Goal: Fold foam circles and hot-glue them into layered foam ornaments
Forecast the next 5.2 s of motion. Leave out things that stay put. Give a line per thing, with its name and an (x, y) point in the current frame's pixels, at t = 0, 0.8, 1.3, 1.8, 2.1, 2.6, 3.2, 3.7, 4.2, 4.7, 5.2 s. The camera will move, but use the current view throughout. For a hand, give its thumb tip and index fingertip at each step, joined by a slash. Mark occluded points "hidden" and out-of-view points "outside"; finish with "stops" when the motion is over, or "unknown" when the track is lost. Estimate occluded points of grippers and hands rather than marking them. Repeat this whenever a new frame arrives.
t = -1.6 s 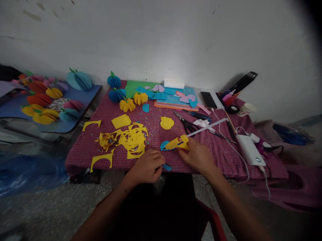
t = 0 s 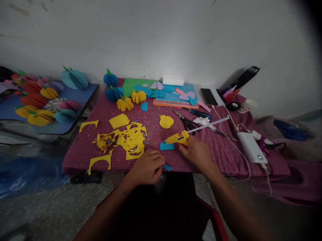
yellow hot glue gun: (180, 138) (178, 142) (178, 142) (179, 138) (182, 138) (186, 138) (190, 142) (185, 144) (179, 143) (200, 141) (220, 143)
folded blue foam circle: (168, 167) (167, 168) (167, 168) (167, 168) (167, 168) (167, 168) (168, 167) (168, 168) (167, 167) (167, 167) (169, 159)
left hand: (162, 168)/(165, 168) (161, 168)/(165, 168) (161, 168)/(165, 168) (162, 168)/(165, 168) (162, 168)/(165, 168) (162, 168)/(165, 168) (162, 168)/(165, 168) (162, 168)/(165, 168) (162, 168)/(165, 168) (161, 167)/(165, 168) (161, 158)/(165, 160)
right hand: (180, 144)/(185, 138) (182, 147)/(185, 142) (182, 148)/(185, 143) (181, 144)/(185, 139) (184, 144)/(188, 138) (188, 144)/(193, 141) (193, 149)/(198, 145) (189, 150)/(192, 145) (184, 149)/(186, 144) (198, 148)/(203, 144) (222, 151)/(218, 150)

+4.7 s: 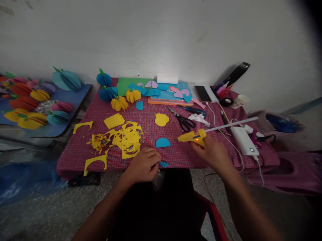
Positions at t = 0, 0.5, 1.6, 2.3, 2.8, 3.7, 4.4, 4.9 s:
yellow hot glue gun: (195, 137) (213, 138) (204, 129) stops
folded blue foam circle: (164, 164) (165, 156) (163, 143) stops
left hand: (158, 164)/(161, 165) (157, 155)/(161, 157) (158, 142)/(157, 143) (160, 139)/(162, 139) (159, 141)/(161, 140) stops
right hand: (193, 144)/(198, 140) (216, 146)/(213, 145) (196, 136)/(193, 135) (171, 140)/(170, 142) stops

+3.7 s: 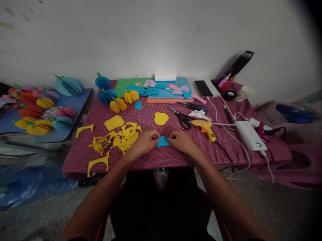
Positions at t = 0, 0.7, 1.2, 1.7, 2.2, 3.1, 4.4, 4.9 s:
red pencil: (190, 141) (190, 141) (190, 141) (190, 141) (189, 137) (171, 142) (159, 150) (191, 140)
left hand: (157, 141)/(160, 140) (157, 141)/(160, 140) (156, 141)/(159, 141) (157, 141)/(159, 140) (162, 154)/(163, 149) (162, 154)/(162, 150) (164, 139)/(164, 142) (161, 138)/(163, 136)
right hand: (170, 140)/(169, 142) (169, 140)/(170, 142) (169, 140)/(170, 141) (169, 140)/(169, 140) (192, 143)/(194, 143) (174, 151)/(174, 150) (159, 157)/(156, 153) (195, 148)/(193, 144)

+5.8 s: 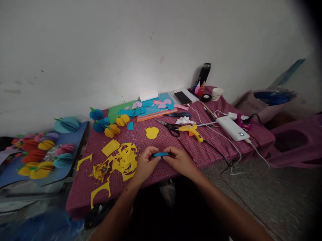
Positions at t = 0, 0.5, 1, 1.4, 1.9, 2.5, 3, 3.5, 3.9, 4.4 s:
yellow hot glue gun: (191, 130) (191, 130) (193, 129) (195, 127) (193, 130) (202, 132) stops
blue foam semicircle stack: (161, 155) (151, 149) (151, 136) (149, 136) (149, 137) (148, 137) (143, 134) (141, 133) (138, 133) (137, 133)
black scissors: (170, 127) (170, 127) (170, 127) (170, 127) (170, 127) (170, 127) (167, 126) (162, 123) (157, 120) (150, 122)
left hand: (160, 156)/(158, 152) (153, 151)/(153, 150) (152, 136)/(152, 136) (150, 136)/(150, 136) (150, 137)/(149, 137) (150, 136)/(150, 136) (144, 134)/(144, 133) (142, 133)/(142, 133) (140, 132)/(139, 132) (138, 133)/(138, 133)
right hand: (165, 156)/(163, 153) (180, 142)/(177, 140) (199, 135)/(197, 135) (200, 134)/(199, 133) (199, 137)/(197, 136) (206, 140)/(210, 139) (172, 131)/(173, 128) (165, 125)/(164, 128) (161, 127)/(160, 123) (152, 129)/(150, 124)

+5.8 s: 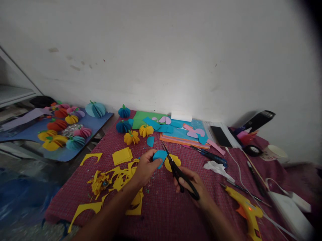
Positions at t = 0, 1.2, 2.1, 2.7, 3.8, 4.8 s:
blue foam semicircle stack: (160, 157) (157, 163) (156, 163) (157, 164) (157, 165) (158, 168)
black scissors: (177, 172) (172, 175) (171, 175) (171, 175) (176, 173) (178, 177)
left hand: (163, 159)/(161, 159) (161, 159)/(158, 163) (161, 160)/(158, 163) (163, 160)/(160, 164) (163, 163)/(160, 166) (165, 166)/(161, 168)
right hand: (178, 179)/(173, 172) (176, 184)/(171, 177) (174, 184)/(172, 181) (175, 184)/(170, 177) (181, 182)/(175, 174) (179, 186)/(174, 178)

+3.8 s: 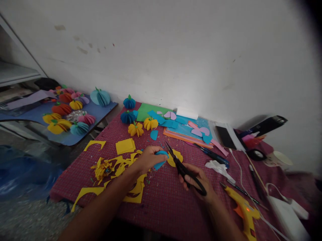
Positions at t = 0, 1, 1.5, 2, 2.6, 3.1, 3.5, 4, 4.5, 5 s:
blue foam semicircle stack: (161, 159) (161, 161) (161, 156) (162, 152) (161, 149) (163, 150) (165, 155) (162, 154) stops
left hand: (168, 157)/(164, 159) (168, 160)/(164, 162) (167, 153)/(163, 155) (164, 146)/(158, 147) (163, 145)/(154, 144) (166, 151)/(159, 145) (170, 152)/(165, 153) (168, 151)/(162, 152) stops
right hand: (184, 177)/(177, 169) (182, 181)/(176, 173) (187, 173)/(181, 168) (185, 170)/(180, 166) (183, 172)/(177, 165) (180, 172)/(174, 166) (182, 174)/(175, 166) stops

